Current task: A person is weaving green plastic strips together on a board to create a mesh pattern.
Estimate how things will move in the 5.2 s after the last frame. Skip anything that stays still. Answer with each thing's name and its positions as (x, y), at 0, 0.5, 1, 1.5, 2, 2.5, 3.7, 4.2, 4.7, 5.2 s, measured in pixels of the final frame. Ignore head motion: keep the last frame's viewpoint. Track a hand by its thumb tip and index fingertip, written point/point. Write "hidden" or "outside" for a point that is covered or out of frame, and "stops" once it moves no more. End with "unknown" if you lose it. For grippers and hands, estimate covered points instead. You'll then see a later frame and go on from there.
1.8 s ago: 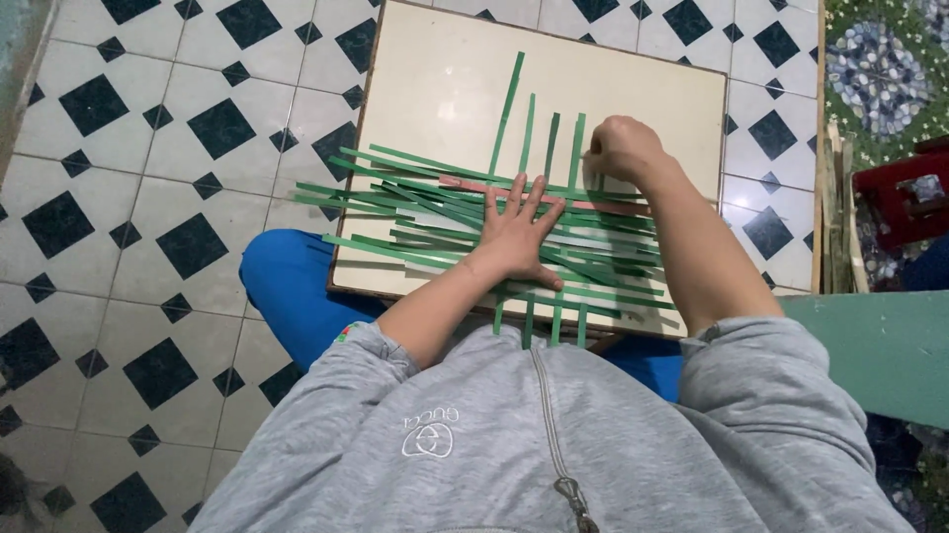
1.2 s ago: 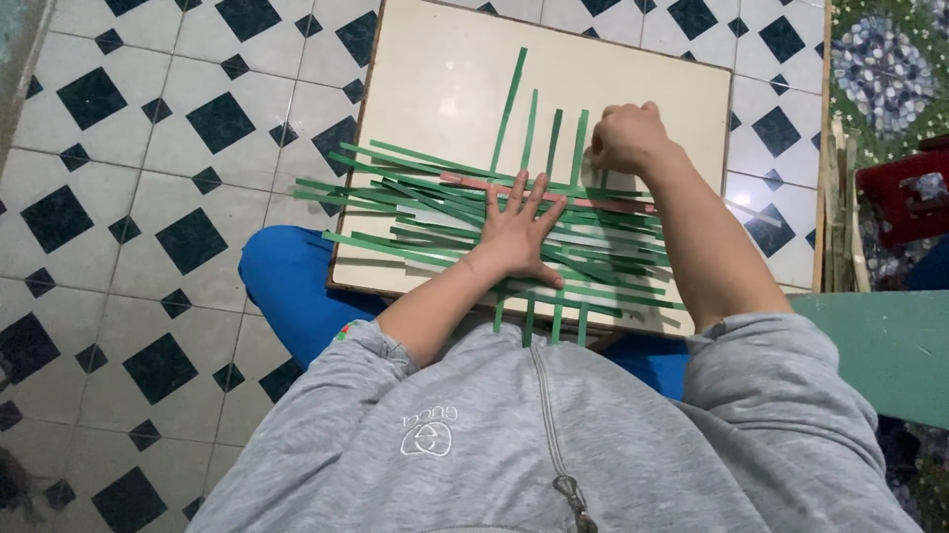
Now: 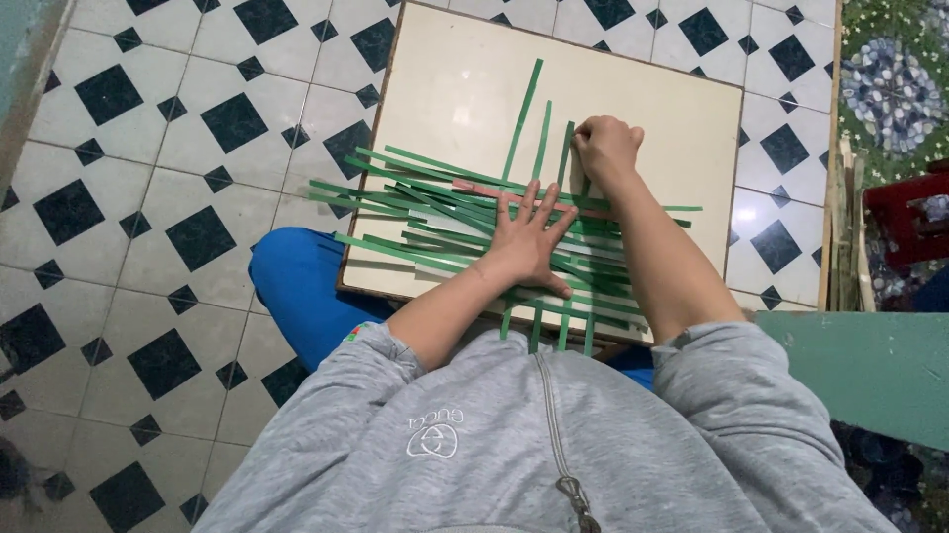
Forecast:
translucent white plastic strip: (675, 184) hidden hidden hidden (656, 173) (631, 181) (600, 186) (601, 185) (592, 179) (584, 182)
right hand: (579, 134)/(577, 135) (575, 173)/(574, 168) (559, 154)/(555, 156) (528, 165)/(523, 160) (664, 167)/(657, 154) (644, 186)/(644, 182) (516, 161)/(527, 168) (534, 164)/(529, 148) (544, 152)/(546, 165) (596, 188)/(591, 187)

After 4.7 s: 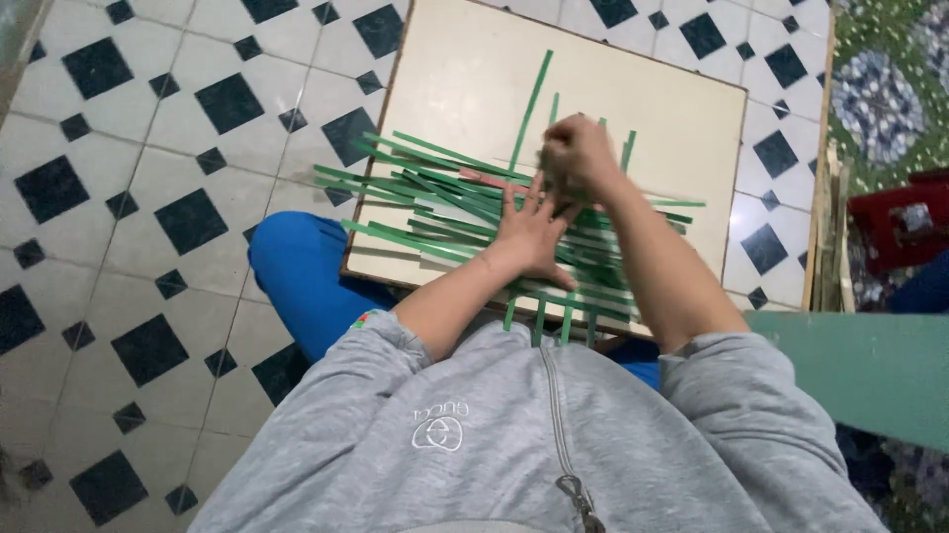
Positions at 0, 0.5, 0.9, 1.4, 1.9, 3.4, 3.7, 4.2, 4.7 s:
translucent white plastic strip: (596, 172) (586, 175) (577, 182) (575, 186) (591, 182) stops
dark green plastic strip: hidden hidden hidden hidden hidden (556, 247) (566, 245) (599, 254) (732, 290)
left hand: (579, 290)/(580, 204) (580, 289)/(582, 205) (584, 293)/(585, 207) (586, 292)/(584, 208) (588, 292)/(588, 207) (572, 276)/(588, 205) (567, 270)/(587, 204) (596, 277)/(591, 206) (599, 266)/(587, 195)
right hand: (548, 144)/(551, 156) (598, 182)/(593, 181) (587, 181)/(585, 182) (574, 176)/(571, 175) (562, 172)/(547, 167) (555, 258)/(567, 245) (551, 255)/(570, 246) (598, 251)/(600, 252) (744, 311)/(746, 297)

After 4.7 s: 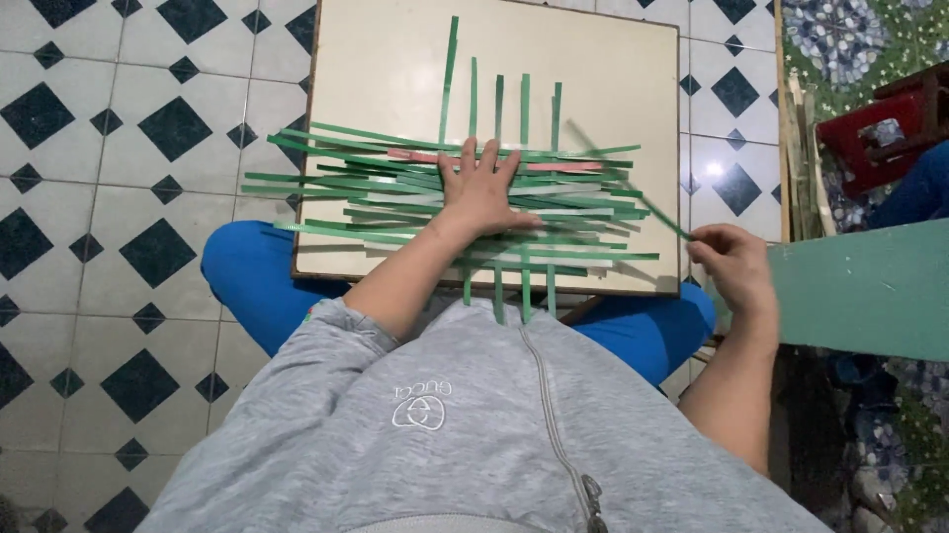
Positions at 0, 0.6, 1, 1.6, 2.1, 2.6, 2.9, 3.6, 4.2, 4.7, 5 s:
dark green plastic strip: (675, 227) (692, 124) (645, 132) (624, 133) (626, 142) (618, 153) (617, 140) (619, 119) (618, 142) (622, 138) (611, 139)
right hand: (689, 246)/(689, 232) (709, 132)/(707, 129) (638, 143)/(632, 133) (619, 137)/(607, 128) (511, 136)/(510, 120) (512, 141)/(516, 134) (512, 145)/(516, 135) (500, 141)/(506, 135) (505, 136)/(504, 137) (521, 131)/(524, 124) (514, 141)/(521, 132)

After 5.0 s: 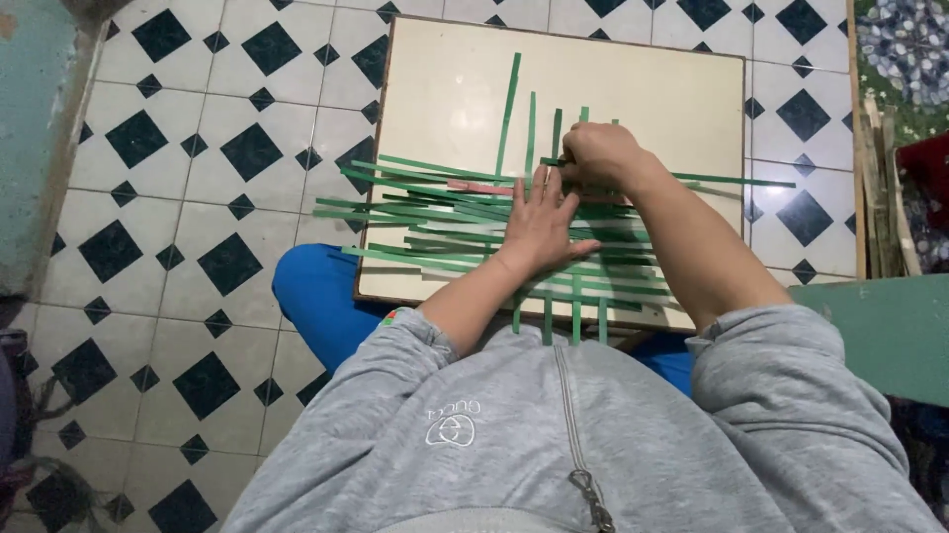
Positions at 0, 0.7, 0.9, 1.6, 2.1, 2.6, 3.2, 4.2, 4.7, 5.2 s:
dark green plastic strip: (669, 175) (657, 189) (648, 191) (632, 181) (601, 160) (601, 157) (570, 165) (545, 169) (550, 174) (550, 174)
left hand: (600, 244)/(577, 194) (598, 242)/(580, 186) (599, 243)/(580, 187) (596, 243)/(572, 188) (593, 242)/(568, 187) (592, 240)/(576, 185) (597, 245)/(580, 189) (603, 243)/(575, 178) (560, 190)/(542, 156) (499, 172)/(501, 155)
right hand: (567, 174)/(575, 165) (560, 161)/(561, 156) (554, 150)/(555, 147) (522, 166)/(523, 155) (496, 164)/(503, 155) (613, 143)/(611, 133) (645, 168)/(636, 162) (600, 183)/(598, 173) (591, 226)/(586, 225) (550, 231)/(552, 227)

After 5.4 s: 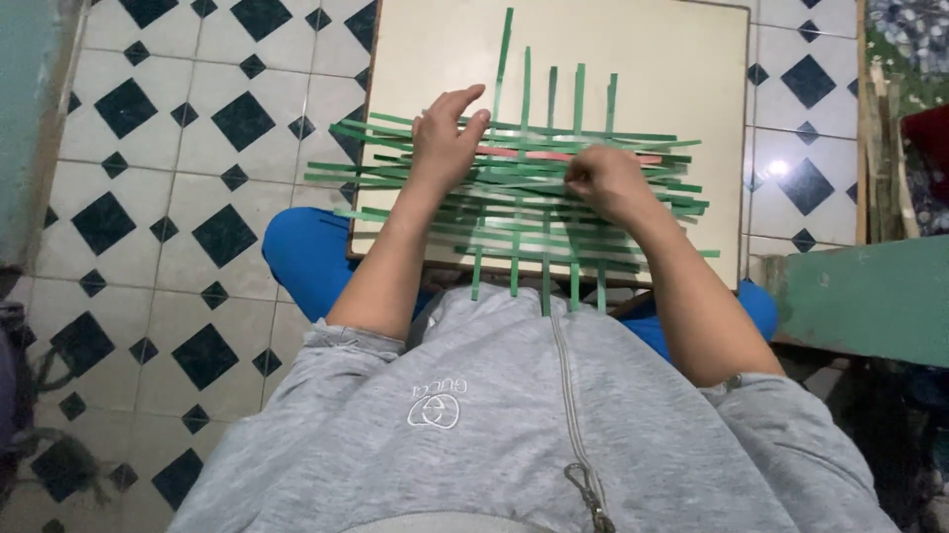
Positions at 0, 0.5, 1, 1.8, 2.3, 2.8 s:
translucent white plastic strip: (575, 181) (776, 131) (758, 116) (769, 123) (733, 126) (707, 140)
left hand: (483, 111)/(485, 89) (588, 179)/(572, 132) (588, 182)/(570, 132) (585, 185)/(568, 134) stops
right hand: (568, 184)/(569, 184) (760, 132)/(764, 129) (728, 110)/(736, 118) (780, 127)/(779, 129) (675, 124)/(677, 110) (589, 123)/(581, 104)

